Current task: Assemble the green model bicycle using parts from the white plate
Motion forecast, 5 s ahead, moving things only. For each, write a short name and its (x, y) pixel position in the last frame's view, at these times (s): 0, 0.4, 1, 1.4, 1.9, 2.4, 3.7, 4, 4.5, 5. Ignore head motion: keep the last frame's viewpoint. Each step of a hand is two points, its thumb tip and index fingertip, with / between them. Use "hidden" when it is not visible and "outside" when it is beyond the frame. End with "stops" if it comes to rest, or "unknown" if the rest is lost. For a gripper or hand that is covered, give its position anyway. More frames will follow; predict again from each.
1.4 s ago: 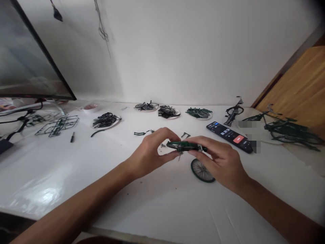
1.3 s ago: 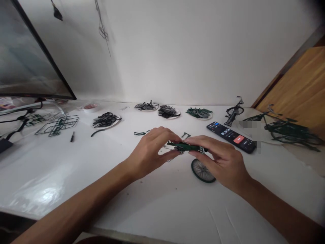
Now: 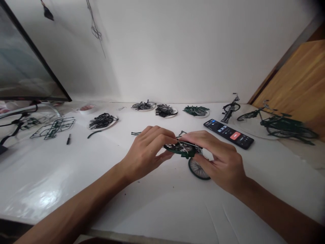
left hand: (174, 150)/(175, 145) (177, 152)/(178, 148) (179, 154)/(180, 148) (180, 153)/(181, 144) (178, 152)/(181, 139) (180, 154)/(181, 143) (182, 153)/(183, 149) (176, 150)/(177, 146) (174, 151)/(178, 153) (174, 150)/(179, 155)
right hand: (193, 149)/(182, 139) (193, 151)/(179, 144) (193, 152)/(185, 140) (191, 153)/(186, 144) (190, 154)/(185, 144) (190, 152)/(185, 143) (192, 155)/(189, 146) (194, 158)/(186, 146) (190, 149)/(188, 145) (205, 140)/(202, 139)

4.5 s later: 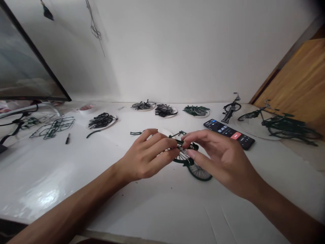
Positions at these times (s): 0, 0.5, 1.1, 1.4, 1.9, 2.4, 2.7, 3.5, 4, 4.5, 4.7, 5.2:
right hand: (189, 149)/(186, 145) (204, 140)/(200, 139) (190, 155)/(192, 152) (191, 156)/(194, 157) (192, 149)/(195, 152) (188, 151)/(192, 155) (188, 152)/(191, 151) (188, 151)/(191, 150) (191, 149)/(195, 150) (192, 148)/(196, 152) (192, 146)/(199, 152) (192, 147)/(207, 155)

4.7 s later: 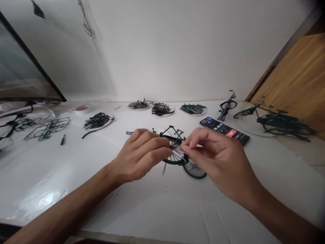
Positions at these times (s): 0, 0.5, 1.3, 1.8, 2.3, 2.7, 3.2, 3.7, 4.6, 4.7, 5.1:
partly assembled green model bicycle: (176, 145) (176, 145) (174, 145) (172, 141) (173, 137) (170, 139) (166, 146) (168, 145) (168, 147) (168, 146) (165, 144)
left hand: (163, 152)/(171, 152) (162, 152)/(170, 151) (164, 149)/(170, 140) (163, 146)/(166, 138) (157, 145)/(171, 141) (163, 151)/(168, 149) (154, 152)/(160, 158) (161, 154)/(163, 158) (158, 152)/(163, 155) (160, 152)/(166, 155) (154, 141)/(155, 138)
right hand: (184, 145)/(191, 150) (184, 145)/(198, 153) (189, 137)/(186, 141) (191, 139)/(189, 138) (183, 136)/(174, 145) (176, 140)/(169, 146) (170, 151)/(165, 153) (170, 150)/(167, 152) (172, 147)/(168, 152) (171, 148)/(166, 152) (173, 145)/(166, 148)

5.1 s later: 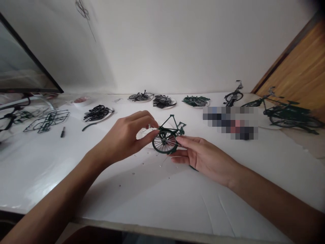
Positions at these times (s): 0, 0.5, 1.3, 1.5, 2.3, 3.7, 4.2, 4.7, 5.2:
partly assembled green model bicycle: (168, 136) (171, 133) (170, 135) (170, 136) (170, 134) (177, 136) (186, 133) (190, 135) (206, 113)
left hand: (157, 133)/(158, 130) (159, 144)/(160, 144) (161, 138)/(162, 140) (158, 138)/(162, 141) (167, 134)/(164, 123) (172, 140)/(172, 122) (169, 140)/(177, 117) (154, 124)/(155, 103) (141, 126)/(146, 123)
right hand: (177, 136)/(169, 140) (179, 134)/(171, 138) (178, 135)/(171, 140) (178, 135)/(171, 140) (178, 136)/(170, 138) (173, 143)/(171, 138) (177, 143)/(181, 131) (183, 140)/(185, 130) (193, 123)/(205, 110)

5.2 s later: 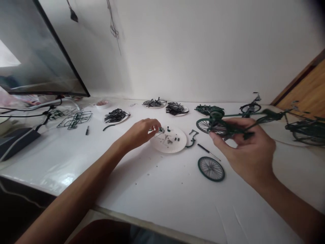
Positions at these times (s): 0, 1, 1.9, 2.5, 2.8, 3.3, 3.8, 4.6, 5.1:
partly assembled green model bicycle: (223, 125) (201, 131) (198, 135) (197, 137) (197, 137) (197, 138) (198, 138) (196, 139) (196, 141)
left hand: (156, 130)/(160, 128) (168, 136)/(170, 139) (188, 143)/(182, 140) (185, 144)/(184, 141) (185, 146)/(184, 142) (186, 144)/(182, 141) (185, 143)/(185, 138) (185, 146)/(182, 136) (183, 145)/(183, 144)
right hand: (210, 133)/(222, 122) (192, 140)/(201, 129) (189, 143)/(195, 133) (189, 143)/(195, 133) (190, 144)/(195, 133) (192, 145)/(194, 134) (189, 144)/(193, 134) (190, 146)/(193, 132) (190, 149)/(193, 133)

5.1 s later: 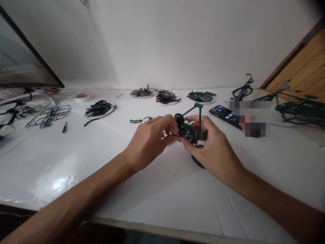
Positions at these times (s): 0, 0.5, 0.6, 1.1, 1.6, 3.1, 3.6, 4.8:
partly assembled green model bicycle: (188, 129) (187, 131) (188, 132) (185, 135) (184, 137) (188, 132) (190, 125) (180, 128)
left hand: (174, 135)/(174, 133) (179, 137)/(182, 146) (177, 137)/(183, 146) (185, 143)/(182, 135) (182, 142)/(186, 130) (176, 141)/(193, 124) (175, 140)/(197, 124) (167, 138)/(185, 123)
right hand: (183, 138)/(185, 121) (186, 145)/(185, 118) (183, 144)/(184, 119) (183, 142)/(181, 127) (181, 144)/(179, 131) (184, 136)/(184, 125) (184, 133)/(188, 120) (175, 135)/(180, 118)

